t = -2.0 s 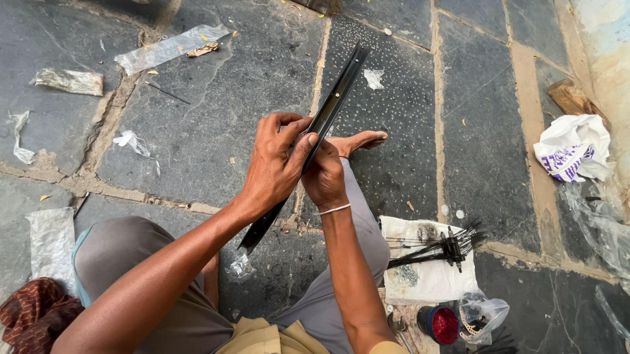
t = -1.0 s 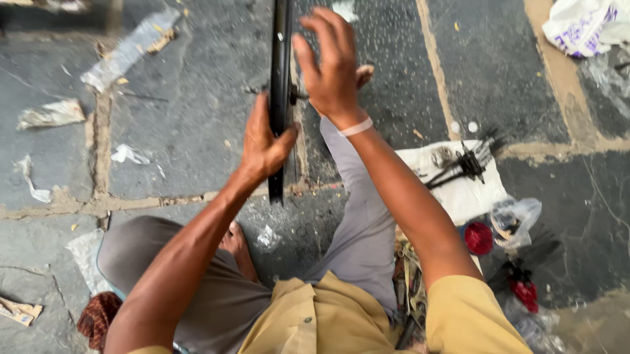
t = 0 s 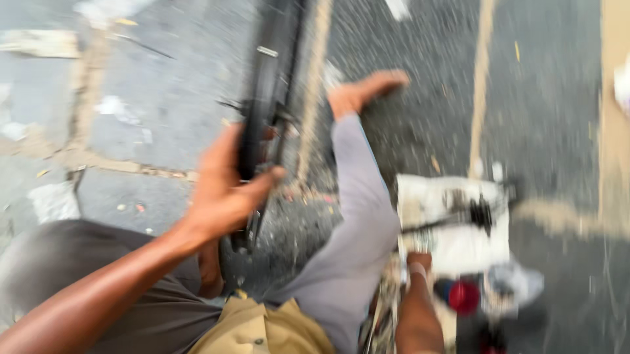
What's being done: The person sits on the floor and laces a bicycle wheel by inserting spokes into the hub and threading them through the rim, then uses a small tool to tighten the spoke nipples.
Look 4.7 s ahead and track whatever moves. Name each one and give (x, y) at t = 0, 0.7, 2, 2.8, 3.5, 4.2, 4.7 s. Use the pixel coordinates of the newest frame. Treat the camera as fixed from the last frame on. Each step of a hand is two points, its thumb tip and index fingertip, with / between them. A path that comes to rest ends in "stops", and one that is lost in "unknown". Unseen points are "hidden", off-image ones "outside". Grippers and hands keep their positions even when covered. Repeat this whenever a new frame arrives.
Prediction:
black spoked bicycle wheel: (264, 113) (242, 128) (243, 129) (250, 134) (247, 140) (259, 103) (255, 104)
left hand: (278, 172)/(261, 138) (291, 167)/(273, 128) (241, 143)/(232, 105) (241, 145)/(234, 105) (237, 144)/(231, 106) (216, 109)/(226, 111) (255, 165)/(221, 93)
right hand: (411, 244)/(417, 248) (306, 148)/(299, 144) (283, 134)/(266, 115) (271, 142)/(251, 115) (265, 143)/(249, 110) (270, 145)/(277, 139) (244, 138)/(241, 131)

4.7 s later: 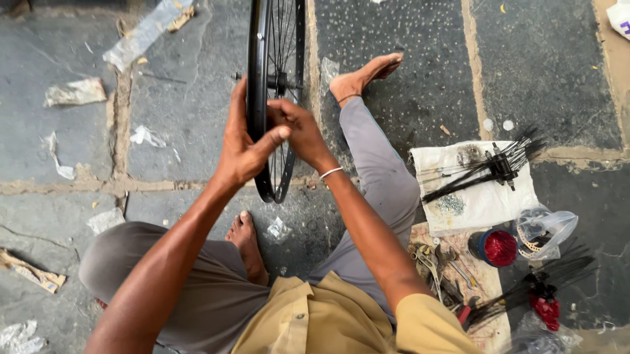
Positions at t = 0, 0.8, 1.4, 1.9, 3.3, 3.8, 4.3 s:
black spoked bicycle wheel: (276, 83) (282, 81) (288, 87) (282, 117) (253, 124) (249, 127) (247, 127)
left hand: (286, 131)/(248, 76) (282, 124)/(255, 78) (301, 130)/(284, 101) (279, 137)/(266, 123) (310, 130)/(287, 107) (304, 127)/(284, 115) (292, 131)/(281, 108)
right hand: (271, 117)/(268, 113) (286, 112)/(275, 104) (285, 119)/(285, 94) (474, 188)/(472, 192) (294, 103)/(294, 93) (284, 115)/(282, 88) (285, 116)/(283, 88)

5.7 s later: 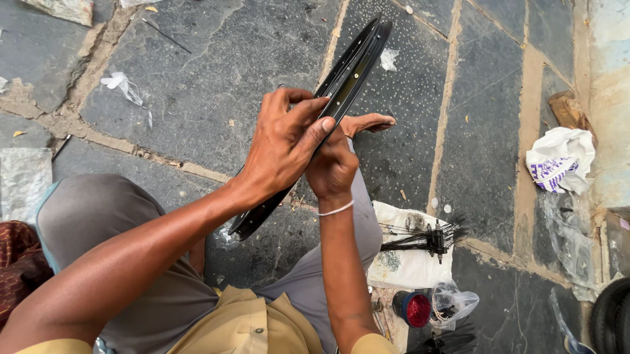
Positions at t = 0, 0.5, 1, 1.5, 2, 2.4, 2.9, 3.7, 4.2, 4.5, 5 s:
black spoked bicycle wheel: (310, 128) (306, 132) (302, 132) (302, 132) (304, 129) (303, 134) (319, 165) (311, 214) (317, 228) (316, 227) (260, 168)
left hand: (325, 124)/(323, 103) (330, 130)/(334, 101) (325, 112)/(324, 85) (334, 105)/(331, 83) (327, 107)/(330, 79) (326, 111)/(328, 81) (339, 126)/(347, 128) (377, 236)/(372, 239) (367, 226)/(358, 233) (354, 221)/(343, 229) (239, 119)/(233, 133)
right hand: (326, 142)/(323, 116) (364, 62)/(340, 56) (357, 54)/(337, 61) (358, 52)/(341, 61) (358, 50)/(344, 59) (355, 53)/(341, 60) (386, 120)/(381, 121) (290, 343)/(302, 349) outside/(291, 351) outside (278, 334)/(276, 333)

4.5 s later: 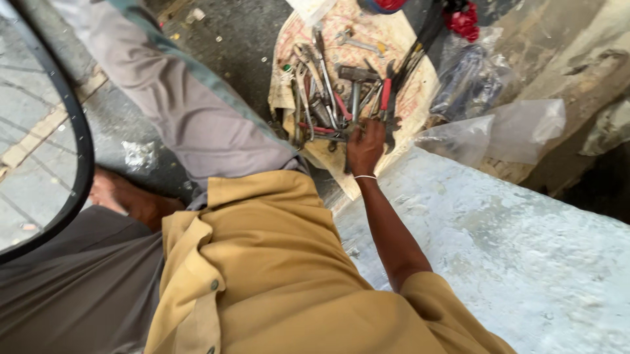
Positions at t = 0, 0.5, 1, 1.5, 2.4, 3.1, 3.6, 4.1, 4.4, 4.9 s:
black spoked bicycle wheel: (20, 108) outside outside outside outside outside outside outside outside outside
left hand: outside/(111, 10) outside outside outside outside outside outside outside outside outside
right hand: (353, 128)/(357, 121) (330, 114)/(330, 113) (324, 104)/(324, 110) (329, 111)/(333, 112) (383, 90)/(378, 92) outside outside outside outside outside

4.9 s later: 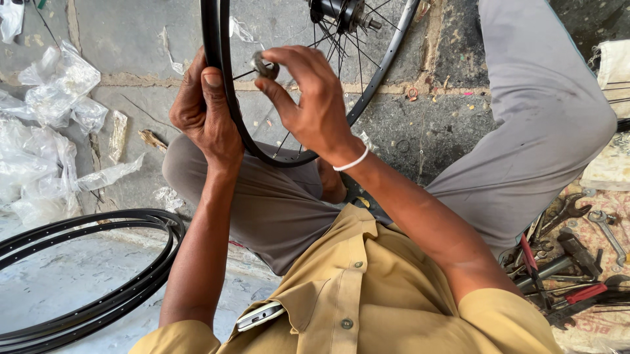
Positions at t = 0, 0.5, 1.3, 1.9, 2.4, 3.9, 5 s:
black spoked bicycle wheel: (320, 25) (329, 25) (325, 21) (324, 18) (320, 12) outside outside
small round metal spoke wrench: (265, 66) (246, 80) (246, 68) (249, 72) (244, 68) (450, 108) (450, 108)
left hand: (211, 76)/(208, 50) (214, 74)/(228, 77) (215, 65)/(216, 57) (217, 66)/(217, 58) (214, 64)/(215, 58) (316, 46)/(292, 17) (333, 39)/outside
right hand: (256, 86)/(263, 58) (259, 88)/(255, 71) (243, 88)/(242, 42) (248, 78)/(233, 40) (239, 93)/(227, 59) outside outside

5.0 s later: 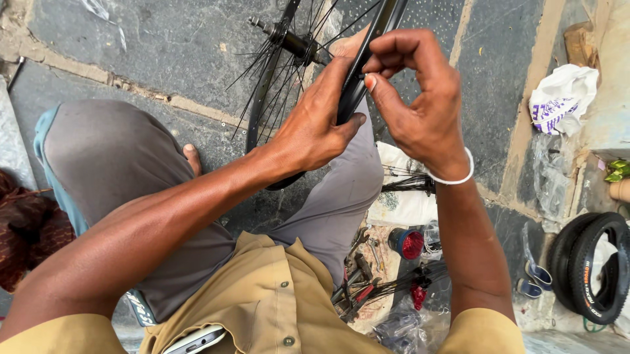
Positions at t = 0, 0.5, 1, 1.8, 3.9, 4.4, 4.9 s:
black spoked bicycle wheel: (310, 54) (304, 54) (346, 31) (348, 33) hidden hidden hidden
left hand: (363, 120)/(360, 60) (365, 112)/(357, 53) (345, 81)/(344, 40) (354, 73)/(352, 33) unknown
right hand: (368, 73)/(379, 52) (372, 72)/(387, 46) (349, 91)/(332, 45) (355, 78)/(341, 40) (310, 185)/(306, 185) (281, 190)/(279, 191) (321, 150)/(318, 149)

